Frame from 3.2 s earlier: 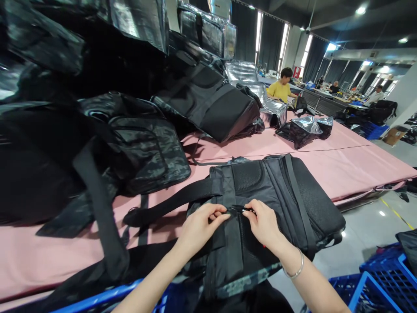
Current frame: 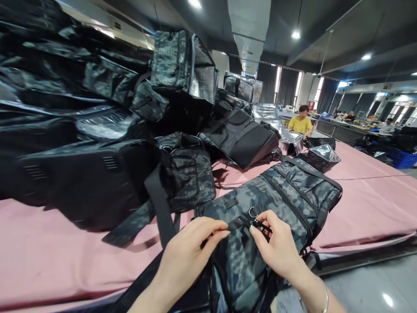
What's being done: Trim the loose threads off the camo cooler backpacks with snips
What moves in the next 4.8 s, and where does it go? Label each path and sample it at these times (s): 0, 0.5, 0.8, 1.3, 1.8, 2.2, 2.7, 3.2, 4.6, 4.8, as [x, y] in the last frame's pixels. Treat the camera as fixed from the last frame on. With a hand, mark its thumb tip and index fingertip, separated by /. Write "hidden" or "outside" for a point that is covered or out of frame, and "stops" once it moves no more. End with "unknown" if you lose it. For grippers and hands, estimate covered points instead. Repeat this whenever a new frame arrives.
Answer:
black thread snips with red ribbon: [260, 226] [264, 227] [261, 227] [242, 208] [240, 209] [245, 205] [238, 212] [244, 206] [252, 226] [252, 227]
left hand: [225, 235]/[224, 231] [220, 220]/[217, 227] [224, 205]/[225, 205] [221, 204]/[222, 206] [217, 201]/[219, 192] [223, 198]/[221, 204] [220, 200]/[218, 207] [213, 207]/[212, 220] [231, 235]/[227, 230] [232, 232]/[228, 237]
right hand: [254, 230]/[256, 226] [259, 232]/[260, 228] [258, 232]/[259, 228] [241, 211]/[242, 209] [237, 212]/[239, 208] [242, 210]/[244, 206] [234, 216]/[238, 210] [242, 208]/[242, 209] [250, 229]/[253, 229] [250, 232]/[253, 230]

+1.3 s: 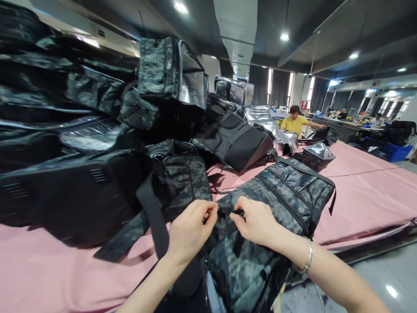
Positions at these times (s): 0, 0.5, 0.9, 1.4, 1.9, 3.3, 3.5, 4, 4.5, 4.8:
black thread snips with red ribbon: [236, 212] [234, 213] [239, 209] [232, 217] [238, 210] [247, 229] [247, 231] [243, 237] [278, 208] [282, 207]
left hand: [214, 210]/[216, 212] [210, 207]/[212, 198] [217, 204]/[215, 209] [213, 206]/[212, 213] [205, 213]/[205, 227] [225, 240]/[222, 235] [227, 237]/[223, 243] [221, 233]/[219, 241] [236, 229]/[239, 226] [254, 212]/[252, 214]
right hand: [235, 216]/[237, 213] [231, 217]/[234, 212] [236, 214]/[239, 210] [229, 221]/[232, 215] [236, 212]/[236, 213] [245, 233]/[248, 233] [245, 235]/[248, 233] [240, 243]/[241, 240] [274, 208]/[275, 207] [277, 207]/[279, 205]

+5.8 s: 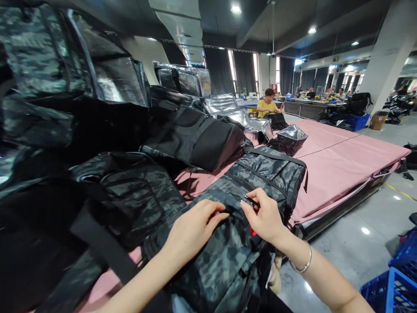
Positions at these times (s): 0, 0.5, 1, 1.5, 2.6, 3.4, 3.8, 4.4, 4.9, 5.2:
black thread snips with red ribbon: [249, 202] [247, 205] [249, 204] [244, 215] [249, 212] [240, 218] [237, 217] [232, 219] [271, 201] [275, 211]
left hand: [224, 212]/[223, 212] [215, 203]/[213, 211] [226, 212]/[226, 218] [222, 208]/[220, 214] [216, 218]/[222, 214] [216, 204]/[220, 205] [214, 222]/[214, 223] [214, 221]/[213, 222] [218, 226]/[218, 228] [238, 217]/[240, 216]
right hand: [245, 204]/[247, 202] [245, 209]/[247, 206] [246, 207]/[249, 204] [241, 219]/[244, 215] [245, 215]/[247, 211] [241, 223]/[242, 221] [236, 221]/[239, 219] [230, 223]/[233, 219] [266, 206]/[268, 202] [272, 214]/[273, 210]

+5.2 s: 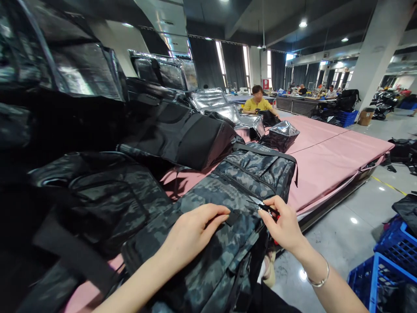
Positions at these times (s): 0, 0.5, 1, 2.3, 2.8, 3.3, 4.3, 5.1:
camo cooler backpack with black padded back: [218, 219] [218, 219] [216, 221] [213, 224] [225, 249] [242, 249] stops
black thread snips with red ribbon: [266, 209] [268, 212] [273, 209] [272, 200] [257, 188] [201, 199] [210, 209] [199, 224]
left hand: [226, 217]/[229, 216] [224, 208]/[228, 203] [219, 226]/[216, 229] unknown
right hand: [262, 212]/[264, 208] [264, 215]/[265, 210] [264, 212]/[267, 205] [267, 201]/[267, 196] [249, 191]/[248, 188] [198, 200]/[201, 205] [212, 210]/[208, 215] [202, 227]/[201, 226]

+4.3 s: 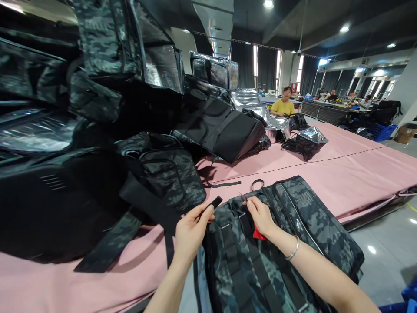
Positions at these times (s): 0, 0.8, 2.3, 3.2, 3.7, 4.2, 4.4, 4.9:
camo cooler backpack with black padded back: [277, 248] [279, 249] [279, 249] [273, 253] [264, 243] [260, 232] stops
black thread snips with red ribbon: [246, 201] [239, 214] [253, 211] [262, 196] outside [307, 258] [306, 270] [291, 304]
left hand: [214, 208]/[214, 205] [224, 221]/[225, 219] [222, 221]/[229, 212] [243, 208]/[227, 195] outside [251, 311]/outside [249, 299]/outside [247, 299]/outside
right hand: [249, 202]/[244, 207] [242, 217]/[238, 216] [248, 214]/[247, 212] [258, 203]/[257, 204] outside/[304, 312] [299, 260]/[295, 255] [300, 275]/[299, 258] outside/[282, 305]

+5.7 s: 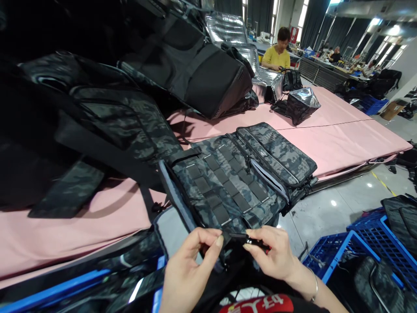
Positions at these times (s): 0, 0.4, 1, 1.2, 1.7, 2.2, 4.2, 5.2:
camo cooler backpack with black padded back: [237, 184] [236, 184] [237, 182] [237, 181] [235, 182] [233, 180] [240, 167] [244, 177]
black thread snips with red ribbon: [253, 242] [253, 247] [262, 231] [256, 238] [262, 243] [273, 220] [322, 184] [324, 206]
left hand: [222, 238]/[215, 250] [233, 258]/[233, 258] [228, 238]/[229, 235] [227, 238]/[229, 235] [226, 243]/[226, 236] [248, 234]/[247, 227] [259, 185]/[262, 177] [286, 203]/[285, 208]
right hand: [247, 249]/[244, 239] [239, 256]/[247, 250] [255, 236]/[256, 233] [249, 246]/[250, 235] [258, 246]/[258, 241] [265, 220]/[265, 221] [315, 183]/[317, 187] [320, 206]/[320, 206]

